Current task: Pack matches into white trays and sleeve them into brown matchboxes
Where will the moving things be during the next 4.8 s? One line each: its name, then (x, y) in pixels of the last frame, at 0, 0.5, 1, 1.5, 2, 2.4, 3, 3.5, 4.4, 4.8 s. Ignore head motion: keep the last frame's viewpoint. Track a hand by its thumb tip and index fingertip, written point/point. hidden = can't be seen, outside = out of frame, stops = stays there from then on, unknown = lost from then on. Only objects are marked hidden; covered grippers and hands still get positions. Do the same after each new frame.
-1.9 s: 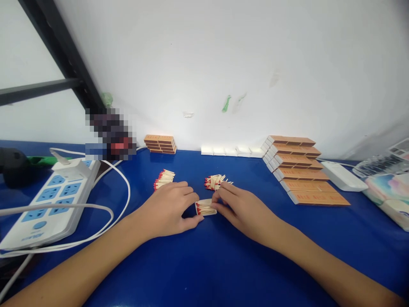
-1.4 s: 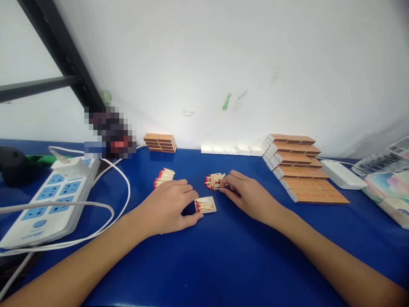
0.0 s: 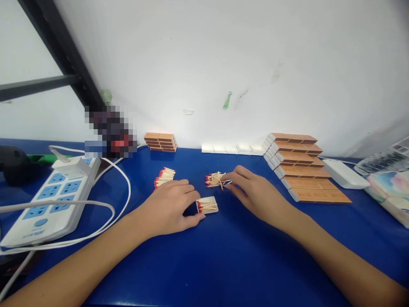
red-tipped wooden match: (221, 183) (223, 187) (222, 190) (221, 187) (222, 190) (214, 199) hidden hidden hidden hidden
right hand: (228, 186)/(222, 185) (229, 184)/(228, 187) (229, 186)/(221, 189) (227, 184)/(224, 188) (230, 186)/(225, 189) (224, 194)/(220, 198) (221, 192)/(217, 192) (219, 190)/(218, 193) (222, 197)/(222, 198) (225, 189)/(226, 190)

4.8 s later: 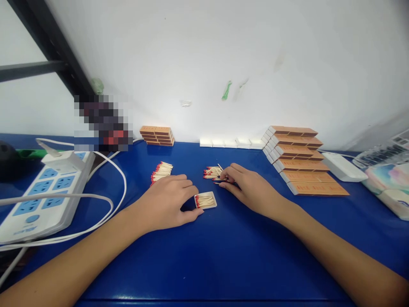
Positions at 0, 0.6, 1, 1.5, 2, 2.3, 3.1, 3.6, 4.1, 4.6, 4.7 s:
red-tipped wooden match: hidden hidden hidden hidden hidden hidden (239, 175) (233, 179) (229, 185) hidden hidden
right hand: (224, 183)/(224, 184) (221, 182)/(220, 184) (221, 181)/(222, 185) (218, 182)/(218, 184) (223, 184)/(221, 186) (234, 180)/(238, 183) (242, 177)/(245, 180) (241, 179)/(242, 182) (233, 183)/(237, 189) (222, 184)/(217, 185) (225, 179)/(222, 180)

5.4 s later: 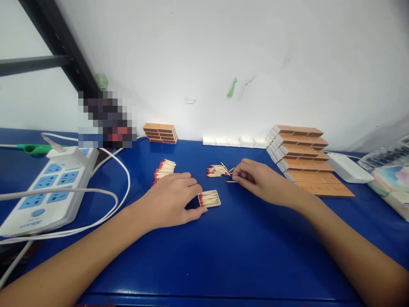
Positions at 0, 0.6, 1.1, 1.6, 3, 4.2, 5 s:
red-tipped wooden match: (232, 182) (232, 182) (228, 184) (210, 195) hidden hidden hidden
red-tipped wooden match: (230, 176) (232, 180) (228, 184) (210, 193) hidden hidden hidden
red-tipped wooden match: (231, 170) (231, 170) (231, 170) (231, 170) (230, 173) (237, 197) hidden
right hand: (235, 175)/(237, 180) (238, 176)/(242, 182) (233, 181)/(237, 188) (218, 194)/(219, 195) (238, 171)/(236, 172) (238, 193)/(242, 198) (228, 171)/(231, 171)

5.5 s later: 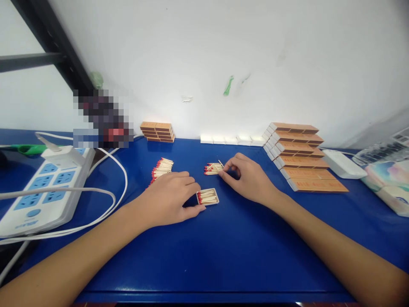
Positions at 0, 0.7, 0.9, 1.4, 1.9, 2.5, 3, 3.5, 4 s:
red-tipped wooden match: (221, 164) (222, 164) (224, 163) (229, 164) (233, 169) (232, 173) (214, 185) hidden hidden
right hand: (222, 172)/(226, 174) (225, 165)/(228, 169) (226, 163)/(229, 166) (237, 160)/(229, 160) (241, 166)/(240, 171) (238, 175)/(235, 172) (224, 181)/(226, 185) (221, 176)/(217, 175) (218, 176)/(214, 177)

